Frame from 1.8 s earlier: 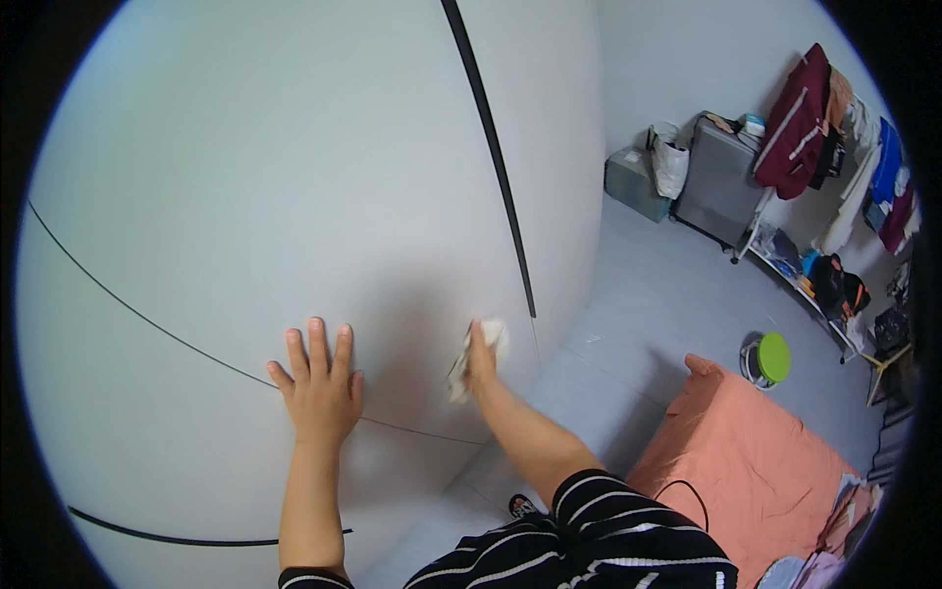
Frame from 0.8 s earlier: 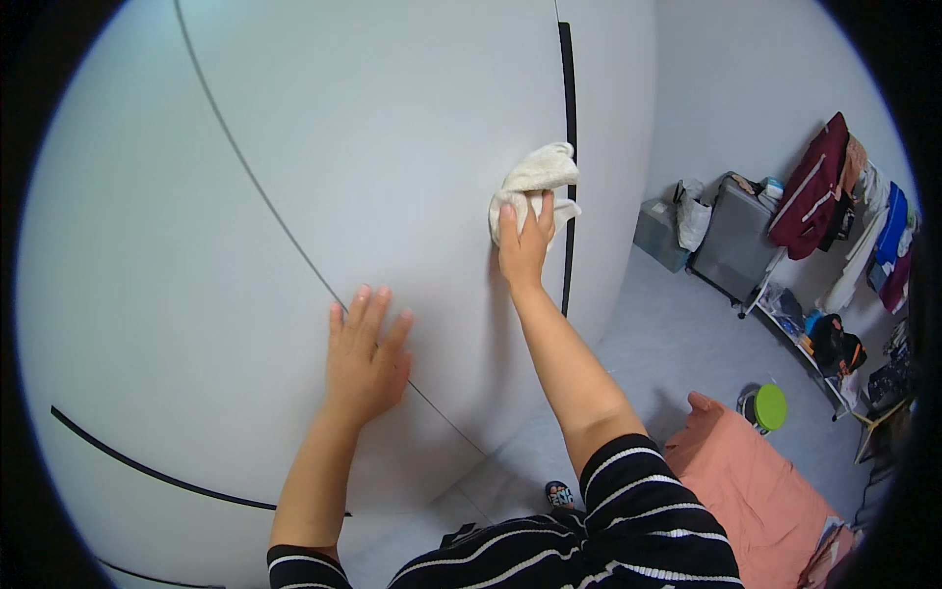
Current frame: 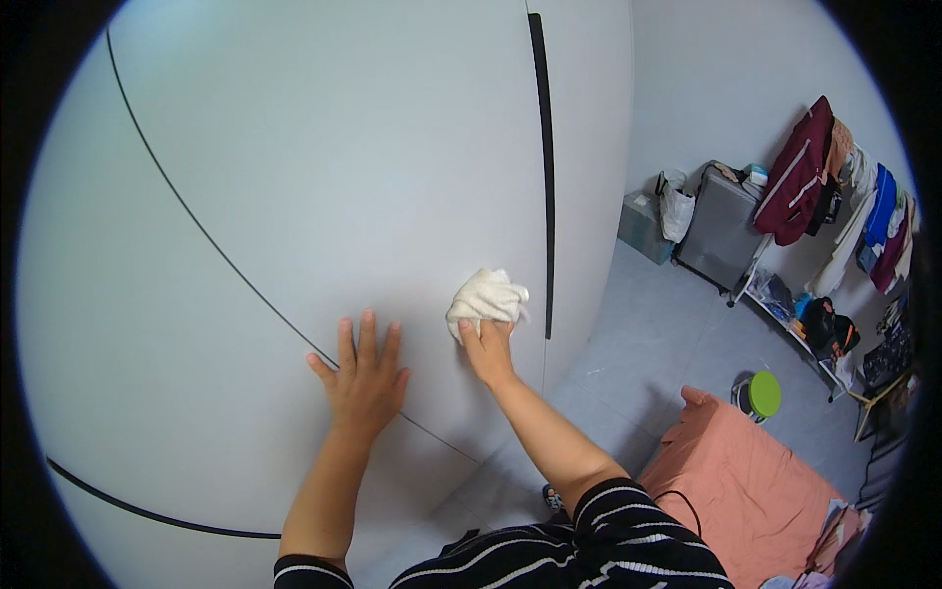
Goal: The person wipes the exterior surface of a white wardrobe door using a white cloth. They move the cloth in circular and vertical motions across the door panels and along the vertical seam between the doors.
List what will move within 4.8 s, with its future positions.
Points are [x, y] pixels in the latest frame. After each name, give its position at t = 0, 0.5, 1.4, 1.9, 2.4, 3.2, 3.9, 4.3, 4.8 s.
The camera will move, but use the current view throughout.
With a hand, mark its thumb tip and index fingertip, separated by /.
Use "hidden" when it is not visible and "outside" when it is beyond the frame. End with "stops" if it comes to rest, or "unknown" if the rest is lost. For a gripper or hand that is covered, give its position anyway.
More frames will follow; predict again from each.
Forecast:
white cloth: [487, 300] [474, 374] [481, 313] [481, 308] [490, 294] stops
right hand: [462, 325]/[463, 310] [483, 387]/[482, 374] [480, 289]/[492, 284] [477, 289]/[489, 284] [483, 290]/[493, 279] [477, 291]/[484, 286] [479, 282]/[485, 278] [486, 283]/[490, 281] [477, 285]/[482, 280]

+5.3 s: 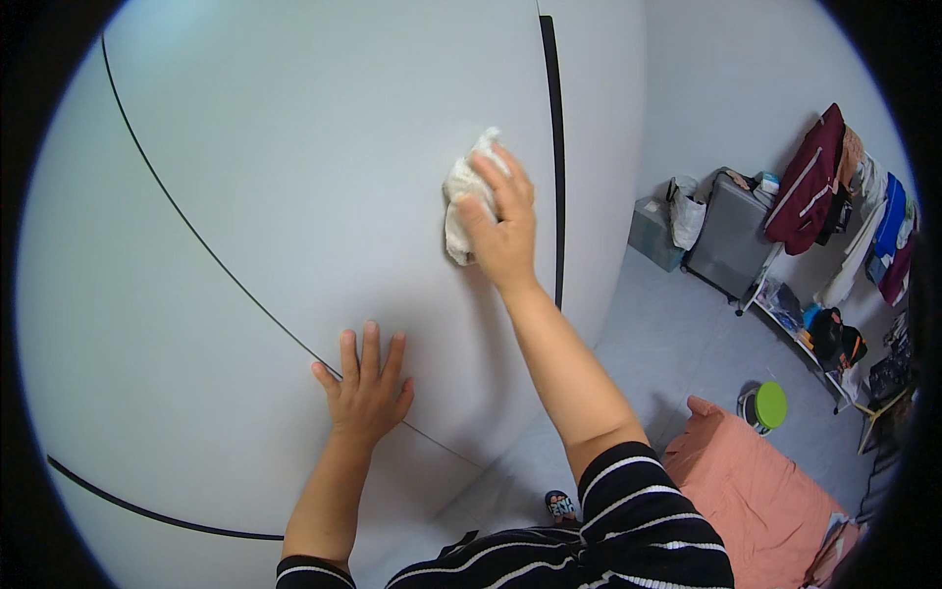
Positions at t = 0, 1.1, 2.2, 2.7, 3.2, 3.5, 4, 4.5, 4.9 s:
white cloth: [467, 196] [533, 252] [413, 74] [90, 343] hidden hidden hidden [178, 250] hidden
left hand: [402, 380]/[398, 336] [401, 375]/[397, 334] [286, 399]/[265, 369] [269, 396]/[235, 359] [185, 425]/[137, 398] [188, 440]/[153, 416] [203, 442]/[174, 414] [199, 450]/[166, 422] [204, 445]/[172, 411]
right hand: [458, 205]/[473, 173] [523, 255]/[545, 251] [396, 105]/[414, 50] [131, 418]/[97, 412] unknown

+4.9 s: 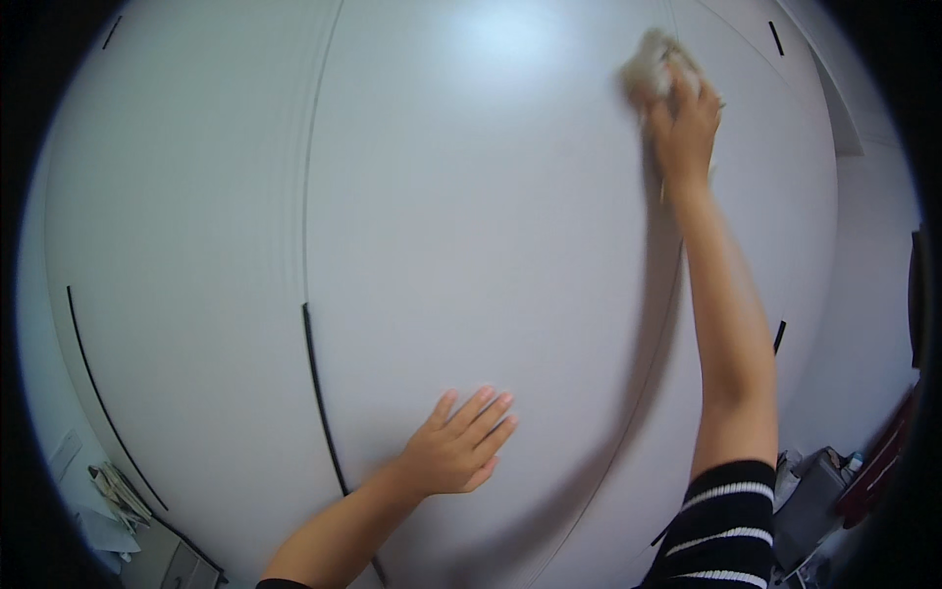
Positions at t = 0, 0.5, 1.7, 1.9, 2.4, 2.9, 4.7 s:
white cloth: [658, 74] [420, 382] [425, 495] [390, 453] [373, 453] [548, 250] [635, 229]
left hand: [491, 457]/[513, 421] [443, 504]/[454, 490] [376, 544]/[384, 537] [366, 542]/[375, 535] [331, 530]/[341, 528] [346, 487]/[356, 467] [512, 446]/[526, 407]
right hand: [646, 93]/[665, 65] [420, 421]/[394, 405] [422, 520]/[406, 509] [390, 483]/[372, 472] [363, 478]/[350, 462] [514, 299]/[536, 251] [586, 281]/[607, 249]

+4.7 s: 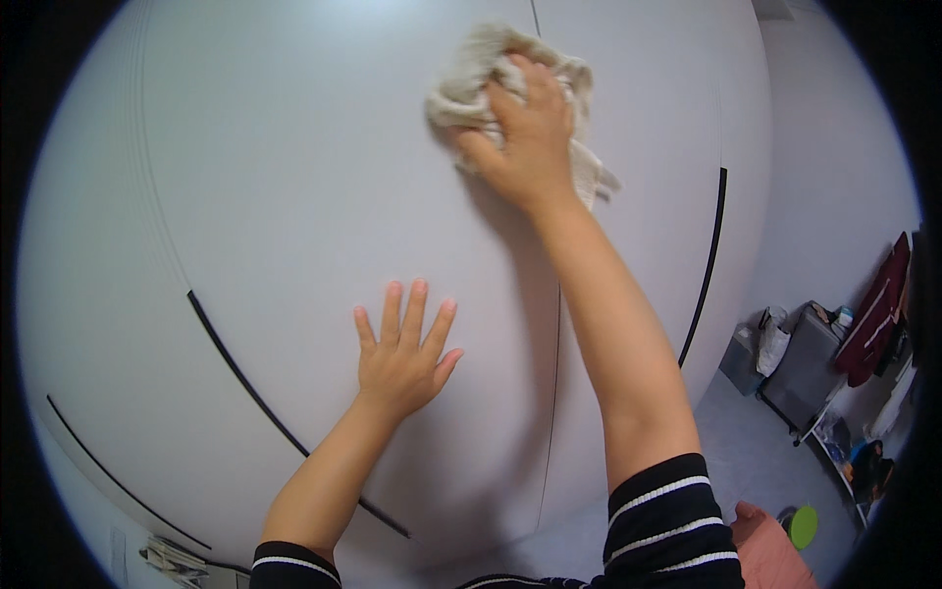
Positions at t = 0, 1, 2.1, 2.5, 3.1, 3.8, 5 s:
white cloth: [500, 88] [354, 430] [352, 547] [370, 471] [360, 448] [350, 448] [459, 487]
left hand: [450, 353]/[447, 308] [316, 499]/[312, 497] [268, 500]/[250, 480] [310, 435]/[281, 405] [308, 447]/[290, 418] [310, 449]/[294, 422] [318, 450]/[299, 423]
right hand: [462, 157]/[475, 118] [354, 463]/[336, 449] [371, 552]/[362, 546] [362, 475]/[351, 461] [358, 461]/[343, 448] [350, 458]/[330, 439] [492, 470]/[491, 470]

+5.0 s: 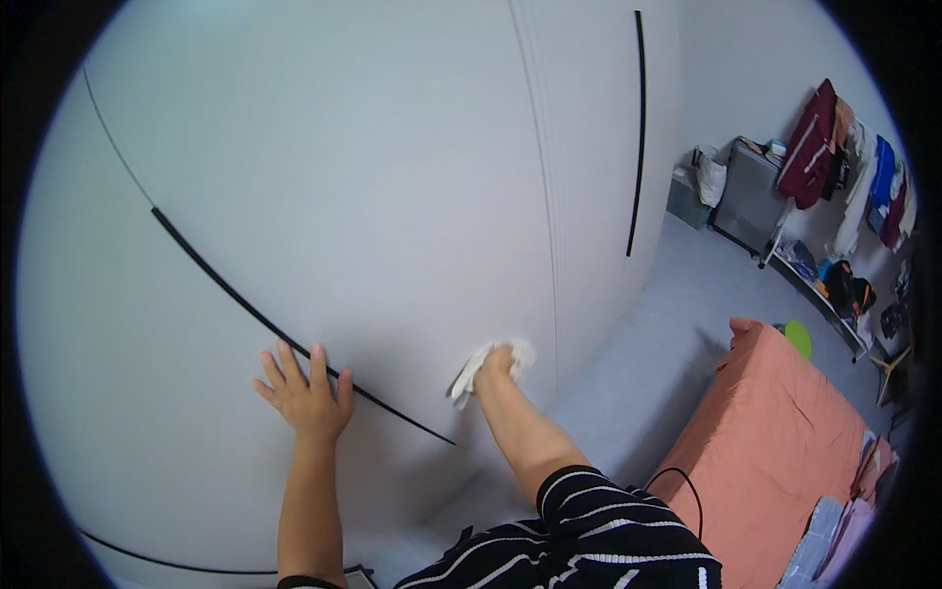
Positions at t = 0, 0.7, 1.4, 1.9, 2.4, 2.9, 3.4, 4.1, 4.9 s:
white cloth: [483, 368] [506, 372] [573, 169] [563, 238] [580, 161] [614, 74] [622, 244] [639, 63] [674, 32]
left hand: [342, 369]/[313, 342] [440, 310]/[431, 270] [442, 306]/[436, 266] [437, 308]/[437, 269] [530, 257]/[537, 216] [560, 222]/[559, 192] [589, 203]/[596, 171] [649, 152]/[649, 124] [658, 82]/[653, 64]
right hand: [509, 335]/[505, 339] [503, 364]/[500, 369] [558, 191]/[573, 170] [531, 246]/[543, 241] [561, 182]/[578, 160] [599, 93]/[606, 83] [608, 245]/[604, 246] [646, 85]/[653, 68] [668, 43]/[676, 37]

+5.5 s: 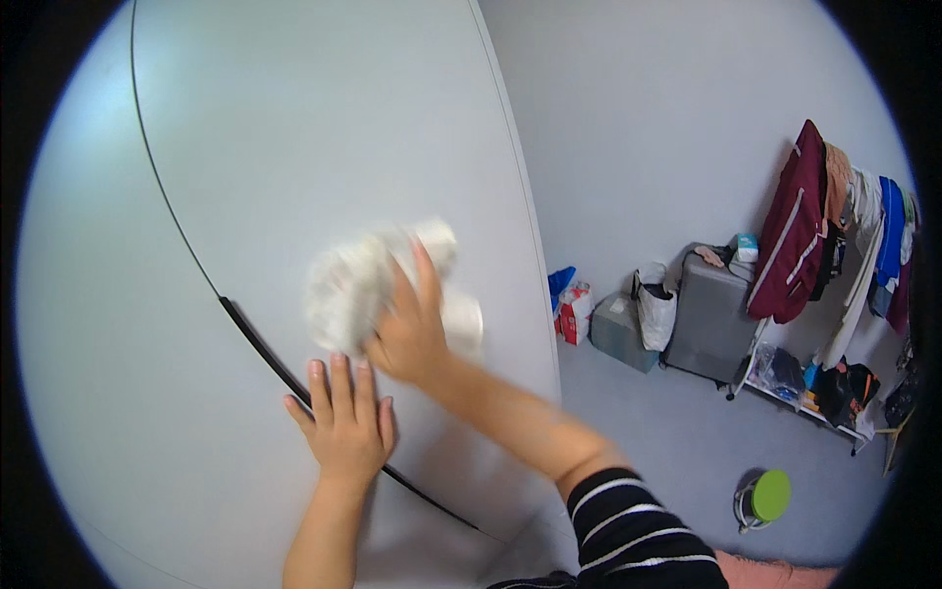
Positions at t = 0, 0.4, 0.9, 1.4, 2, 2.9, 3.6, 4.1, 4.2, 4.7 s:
white cloth: [368, 283] [501, 92] [245, 178] [481, 84] [285, 13] [70, 264] [421, 380] [555, 299] [542, 368] [521, 302]
left hand: [380, 400]/[363, 362] [381, 402]/[366, 364] [379, 403]/[363, 366] [378, 403]/[364, 368] [378, 403]/[365, 368] [368, 432]/[362, 397] [422, 455]/[403, 411] [403, 428]/[404, 401] [402, 427]/[405, 401] [410, 459]/[417, 438]
right hand: [359, 322]/[349, 284] [476, 110]/[485, 98] [258, 208]/[217, 167] [464, 98]/[482, 79] [293, 44]/[291, 5] [98, 303]/[70, 279] [390, 420]/[386, 392] [532, 308]/[545, 300] [519, 374]/[529, 371] [498, 317]/[517, 300]

